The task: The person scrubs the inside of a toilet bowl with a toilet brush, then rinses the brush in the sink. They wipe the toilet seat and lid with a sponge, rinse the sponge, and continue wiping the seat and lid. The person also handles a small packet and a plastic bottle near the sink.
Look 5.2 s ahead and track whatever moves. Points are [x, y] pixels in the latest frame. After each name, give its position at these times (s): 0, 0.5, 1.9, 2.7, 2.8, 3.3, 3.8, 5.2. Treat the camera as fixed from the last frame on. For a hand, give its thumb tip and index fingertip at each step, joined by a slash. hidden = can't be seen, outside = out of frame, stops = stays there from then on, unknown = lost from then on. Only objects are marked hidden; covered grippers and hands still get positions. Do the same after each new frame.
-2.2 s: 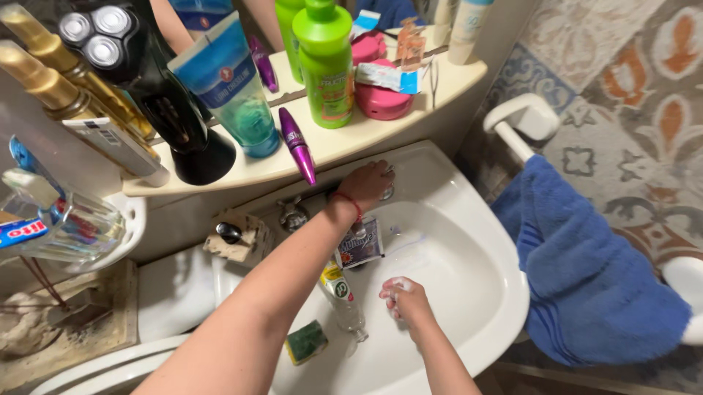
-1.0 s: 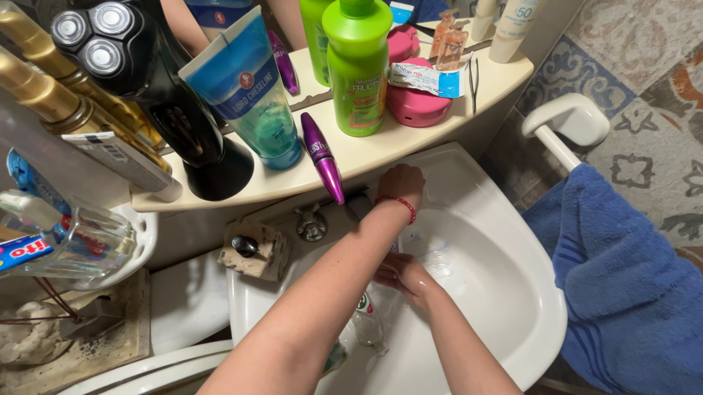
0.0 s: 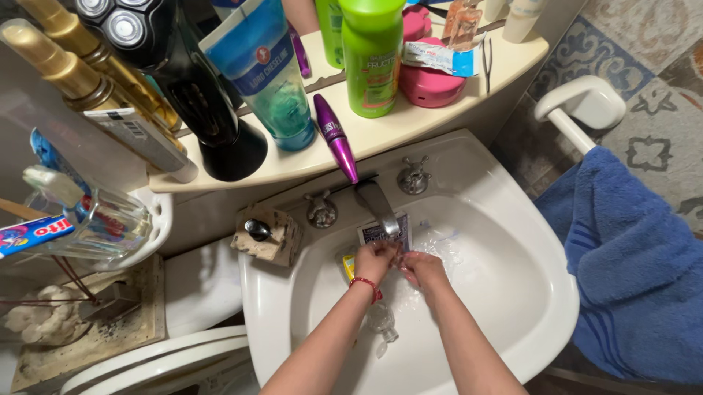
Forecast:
purple MultiMax cleaner packet: [384, 234] [390, 244] hidden outside outside outside outside outside
left hand: [391, 247]/[391, 248] [367, 234]/[363, 232] outside outside outside outside outside/[200, 394] outside
right hand: [408, 260]/[402, 256] [437, 205]/[438, 196] outside/[184, 390] outside outside [211, 379]/[220, 389] [223, 372]/[229, 383] [228, 376]/[232, 394]

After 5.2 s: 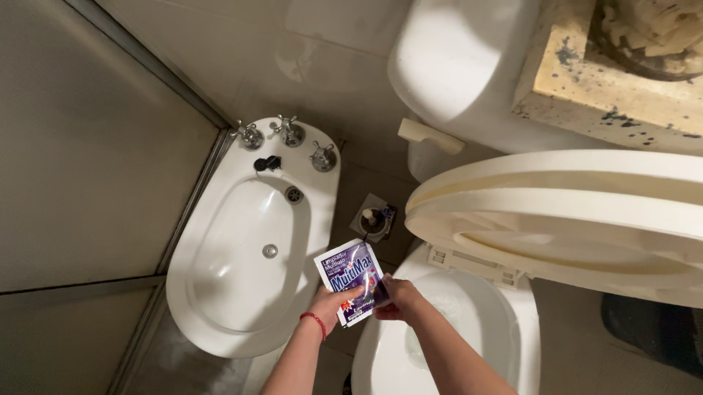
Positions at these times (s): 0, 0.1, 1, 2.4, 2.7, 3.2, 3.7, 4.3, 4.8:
purple MultiMax cleaner packet: [353, 281] [352, 280] [335, 271] outside outside outside outside outside outside
left hand: [362, 290]/[360, 278] [361, 290]/[359, 278] [348, 286]/[344, 266] outside outside outside outside outside outside
right hand: [386, 273]/[376, 294] [386, 273]/[376, 294] [377, 262]/[367, 273] outside outside outside outside outside outside

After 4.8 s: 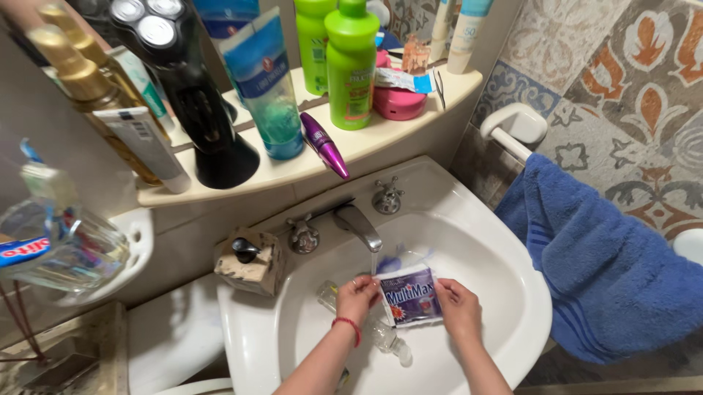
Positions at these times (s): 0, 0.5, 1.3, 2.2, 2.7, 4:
purple MultiMax cleaner packet: [410, 297] [389, 219] [343, 188] stops
yellow and green sponge: [344, 380] [344, 380] [344, 380] [344, 380] [341, 309] [369, 264]
left hand: [376, 281]/[377, 279] [349, 227]/[353, 219] [323, 183]/[317, 182] [368, 263]/[370, 257] [319, 329]/[327, 319] [315, 356]/[314, 352]
right hand: [438, 285]/[438, 283] [423, 215]/[420, 207] [395, 233]/[391, 234] [391, 262]/[385, 263] [337, 319]/[343, 298] [374, 244]/[366, 244]

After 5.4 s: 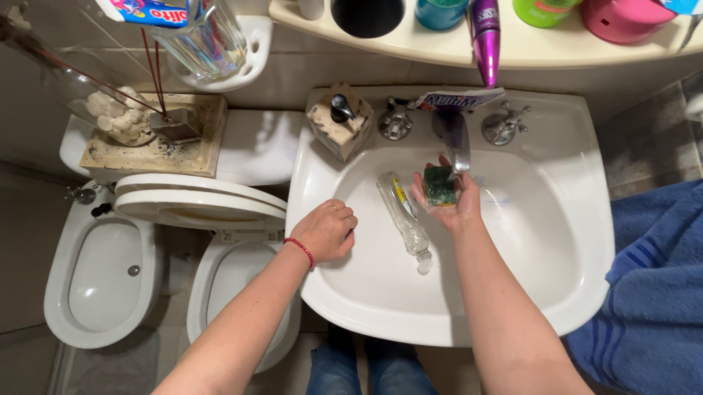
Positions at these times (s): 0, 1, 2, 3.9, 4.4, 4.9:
yellow and green sponge: [439, 184] [447, 196] hidden [436, 192] [433, 191] [439, 190]
right hand: [456, 170]/[441, 163] [456, 172]/[444, 180] [425, 158]/[435, 177] [440, 177]/[438, 170] [438, 177]/[431, 169] [459, 174]/[440, 160]

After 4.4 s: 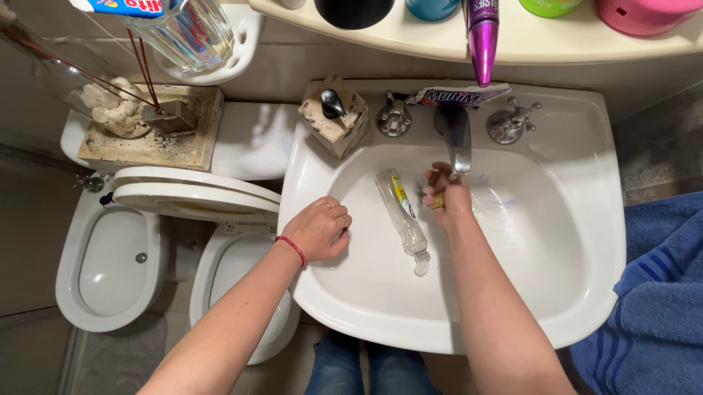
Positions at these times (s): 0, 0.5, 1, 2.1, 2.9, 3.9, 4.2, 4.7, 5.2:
right hand: [443, 176]/[436, 168] [463, 174]/[444, 159] [453, 169]/[444, 179] [461, 181]/[442, 177] [448, 176]/[443, 169] [455, 172]/[436, 161] [434, 166]/[425, 172] [516, 190]/[519, 207] [450, 181]/[432, 182]

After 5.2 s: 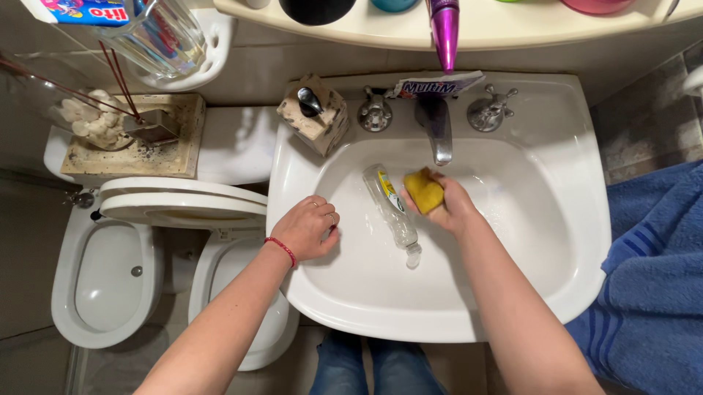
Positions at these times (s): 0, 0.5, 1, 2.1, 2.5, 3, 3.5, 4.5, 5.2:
yellow and green sponge: [423, 191] [429, 176] hidden [423, 178] [433, 166] [444, 153] [477, 155] [251, 205] [193, 216]
left hand: [333, 230]/[329, 229] [332, 230]/[330, 230] [331, 231]/[328, 231] [331, 230]/[328, 230] [333, 227]/[333, 222] [335, 252]/[338, 240] [236, 269]/[238, 258] [117, 199]/[120, 194] [105, 196]/[113, 196]
right hand: [435, 173]/[417, 175] [450, 154]/[429, 149] [430, 165]/[430, 174] [430, 157]/[421, 154] [418, 174]/[416, 199] [462, 146]/[437, 137] [500, 151]/[477, 135] [251, 201]/[268, 199] [186, 217]/[206, 210]

